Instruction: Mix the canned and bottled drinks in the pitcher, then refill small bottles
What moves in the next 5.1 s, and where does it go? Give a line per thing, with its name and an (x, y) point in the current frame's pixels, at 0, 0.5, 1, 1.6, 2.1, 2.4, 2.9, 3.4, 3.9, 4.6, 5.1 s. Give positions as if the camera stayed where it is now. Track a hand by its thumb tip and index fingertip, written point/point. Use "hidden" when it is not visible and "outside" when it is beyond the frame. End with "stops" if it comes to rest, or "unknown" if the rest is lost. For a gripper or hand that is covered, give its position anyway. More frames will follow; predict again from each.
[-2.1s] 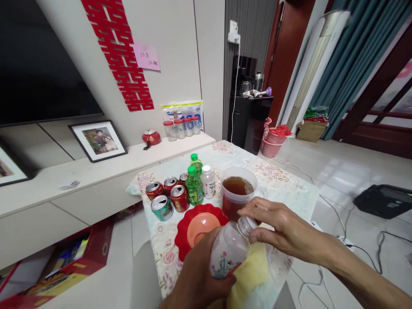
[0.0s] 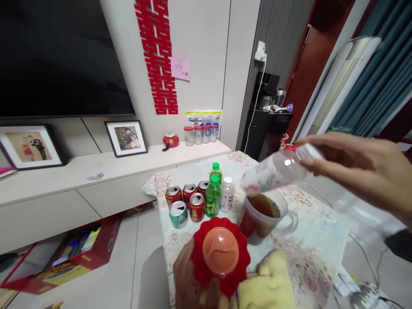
small clear bottle with printed label: (276, 171) (234, 172) (231, 174) stops
white bottle cap: (309, 155) (238, 162) (231, 169) stops
orange pitcher lid: (220, 251) (220, 251) (220, 251) (218, 250) (233, 248) (273, 241) (284, 189) (266, 198) (266, 198) (265, 203) (264, 203)
left hand: (213, 270)/(189, 240) (198, 260)/(184, 240) (200, 265)/(190, 245) (196, 268)/(190, 250) (188, 265)/(186, 253) (192, 266)/(187, 252) (236, 244)/(228, 218) (270, 237)/(240, 193) (271, 233)/(246, 196) (274, 234)/(245, 200) (280, 234)/(246, 205)
right hand: (300, 160)/(293, 150) (232, 168)/(234, 164) (230, 172)/(230, 174) (226, 246)/(224, 247) (230, 257)/(230, 259) (274, 236)/(273, 245) (286, 191)/(294, 197) (269, 198)/(277, 204) (271, 199)/(278, 205) (270, 202)/(277, 208) (266, 202)/(271, 205)

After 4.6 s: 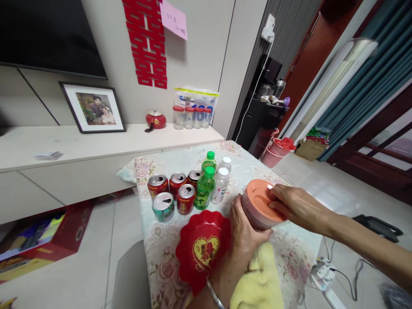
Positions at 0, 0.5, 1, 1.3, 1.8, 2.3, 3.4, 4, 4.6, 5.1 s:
clear plastic pitcher: (259, 215) (258, 216) (258, 217) (259, 217) (258, 217) (260, 219) (261, 224) stops
yellow towel: (259, 283) (259, 283) (259, 283) (259, 283) (259, 283) (259, 283) outside outside outside outside
left hand: (268, 230)/(241, 194) (273, 230)/(240, 200) (273, 227)/(240, 203) (271, 228)/(242, 201) (269, 227)/(238, 203) (266, 229)/(239, 204) (216, 280)/(220, 261) outside (203, 293)/outside (206, 303)/outside
right hand: (271, 199)/(277, 207) (267, 200)/(270, 203) (270, 205)/(266, 201) (270, 204)/(265, 200) (268, 202)/(267, 201) (268, 204)/(268, 202) (264, 306)/(254, 292) outside (260, 296)/outside (263, 305)/outside

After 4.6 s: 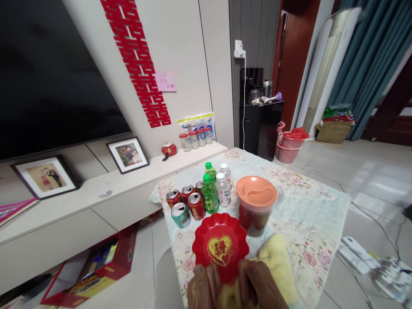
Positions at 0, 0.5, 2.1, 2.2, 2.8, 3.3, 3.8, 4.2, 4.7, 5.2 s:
small clear bottle with printed label: (225, 172) (225, 172) (225, 170) (225, 172) (222, 201) (218, 238) (221, 235) (221, 235) (219, 234) (218, 232)
white bottle cap: (224, 166) (224, 166) (223, 163) (223, 166) (218, 190) (210, 225) (209, 222) (209, 221) (205, 226) (275, 236)
yellow towel: (267, 270) (267, 273) (269, 271) (268, 272) (260, 282) (251, 292) stops
right hand: (246, 261)/(243, 301) (244, 264)/(243, 307) (222, 166)/(219, 162) (221, 172)/(219, 167) unknown

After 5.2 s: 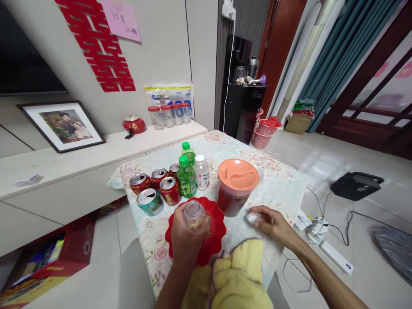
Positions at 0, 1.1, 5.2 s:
small clear bottle with printed label: (194, 218) (197, 213) (199, 209)
white bottle cap: (252, 218) (245, 222) hidden
orange pitcher lid: (238, 174) (237, 177) (212, 193)
clear plastic pitcher: (234, 195) (233, 198) (220, 220)
right hand: (252, 223)/(248, 215) (256, 171)/(263, 183) (240, 175)/(257, 184)

